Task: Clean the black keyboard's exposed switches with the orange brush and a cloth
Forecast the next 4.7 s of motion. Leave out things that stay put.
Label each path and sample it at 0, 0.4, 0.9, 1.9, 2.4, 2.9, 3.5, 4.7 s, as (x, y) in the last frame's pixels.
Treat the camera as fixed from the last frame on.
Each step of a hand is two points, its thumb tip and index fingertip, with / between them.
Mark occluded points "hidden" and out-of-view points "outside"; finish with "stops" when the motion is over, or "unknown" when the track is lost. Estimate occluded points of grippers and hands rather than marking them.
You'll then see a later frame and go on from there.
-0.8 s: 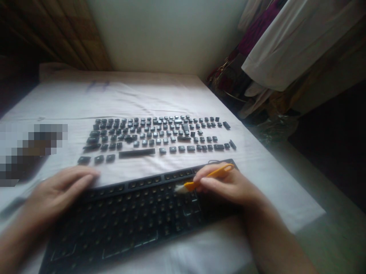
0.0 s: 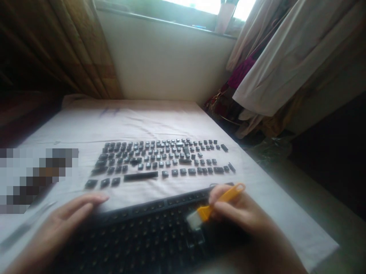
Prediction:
orange brush with white bristles: (216, 205) (228, 199) (226, 210) (225, 214) (222, 217) (219, 221) (219, 219) (219, 218)
left hand: (94, 204)/(99, 203) (106, 199)/(110, 201) (61, 185)/(87, 196) (59, 177)/(78, 186) (58, 179)/(74, 187) unknown
right hand: (212, 203)/(210, 206) (215, 198)/(213, 197) (216, 207)/(210, 209) (212, 210)/(209, 216) (211, 212)/(207, 220) (207, 216)/(202, 220) stops

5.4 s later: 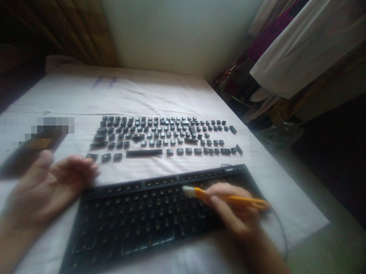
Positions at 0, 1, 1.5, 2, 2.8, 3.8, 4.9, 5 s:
orange brush with white bristles: (225, 199) (218, 201) (220, 199) (241, 191) (210, 200) (208, 201) (213, 202) (208, 202)
left hand: (52, 152)/(71, 161) (51, 155)/(72, 161) (50, 155)/(72, 161) (52, 154)/(74, 160) (58, 153)/(78, 161) (57, 152)/(76, 161) (60, 149)/(79, 162) (61, 149)/(80, 161)
right hand: (212, 196)/(207, 197) (207, 198)/(200, 200) (208, 197)/(202, 198) (225, 186)/(220, 183) (197, 194)/(192, 203) (196, 196)/(190, 204) stops

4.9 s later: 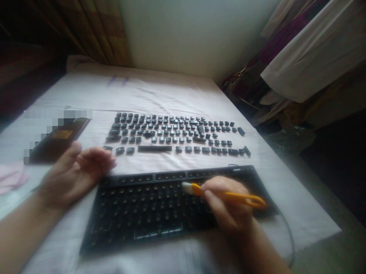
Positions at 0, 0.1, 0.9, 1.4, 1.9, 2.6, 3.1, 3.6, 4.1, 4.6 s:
orange brush with white bristles: (224, 196) (218, 195) (219, 194) (228, 192) (217, 197) (217, 195) (207, 198) (206, 197) (207, 197) (210, 197)
right hand: (209, 190)/(202, 195) (207, 191)/(200, 196) (205, 190)/(199, 194) (213, 189)/(209, 197) (204, 192)/(197, 196) (204, 192)/(196, 194) (196, 196)/(189, 201) (195, 196)/(188, 200) (195, 195)/(188, 199) (198, 195)/(191, 199)

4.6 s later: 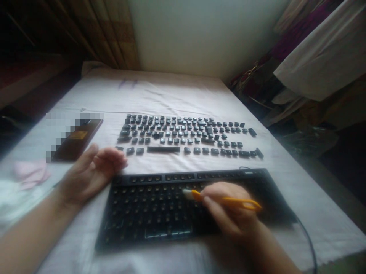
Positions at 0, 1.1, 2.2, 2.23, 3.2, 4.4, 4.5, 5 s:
orange brush with white bristles: (222, 200) (219, 205) (215, 206) (215, 206) (220, 198) (206, 185) (204, 186) (206, 184)
left hand: (99, 146)/(113, 153) (102, 142)/(114, 153) (102, 141)/(114, 154) (102, 141)/(114, 154) (101, 150)/(121, 160) stops
right hand: (209, 197)/(202, 201) (212, 201)/(206, 206) (206, 202)/(198, 207) (206, 202)/(197, 207) (208, 196)/(203, 200) (195, 184)/(194, 190) (194, 185)/(192, 190) (195, 182)/(192, 189)

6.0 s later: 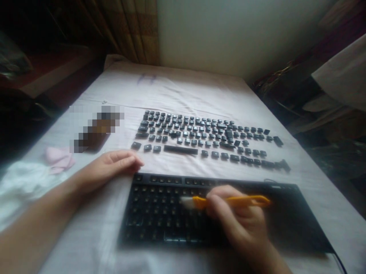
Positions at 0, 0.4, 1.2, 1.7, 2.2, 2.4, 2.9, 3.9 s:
orange brush with white bristles: (225, 202) (237, 200) (218, 222) (223, 221) (230, 220) (221, 221) (220, 229) (207, 221)
left hand: (136, 161)/(139, 164) (118, 188)/(131, 172) (131, 188)/(141, 177) (132, 184)/(142, 178) stops
right hand: (214, 195)/(209, 202) (216, 193)/(215, 188) (203, 212)/(197, 218) (208, 209)/(203, 217) (210, 208)/(206, 216) (206, 210)/(202, 221) (200, 216)/(198, 227) (191, 215)/(190, 220)

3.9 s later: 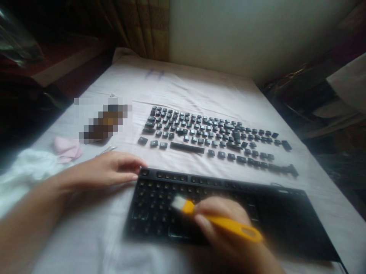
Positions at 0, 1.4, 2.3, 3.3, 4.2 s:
orange brush with white bristles: (216, 219) (219, 225) (220, 223) (206, 217) (208, 222)
right hand: (200, 212)/(197, 217) (202, 213)/(198, 222) (204, 213)/(199, 223) (190, 206)/(186, 217) (192, 213)/(187, 221)

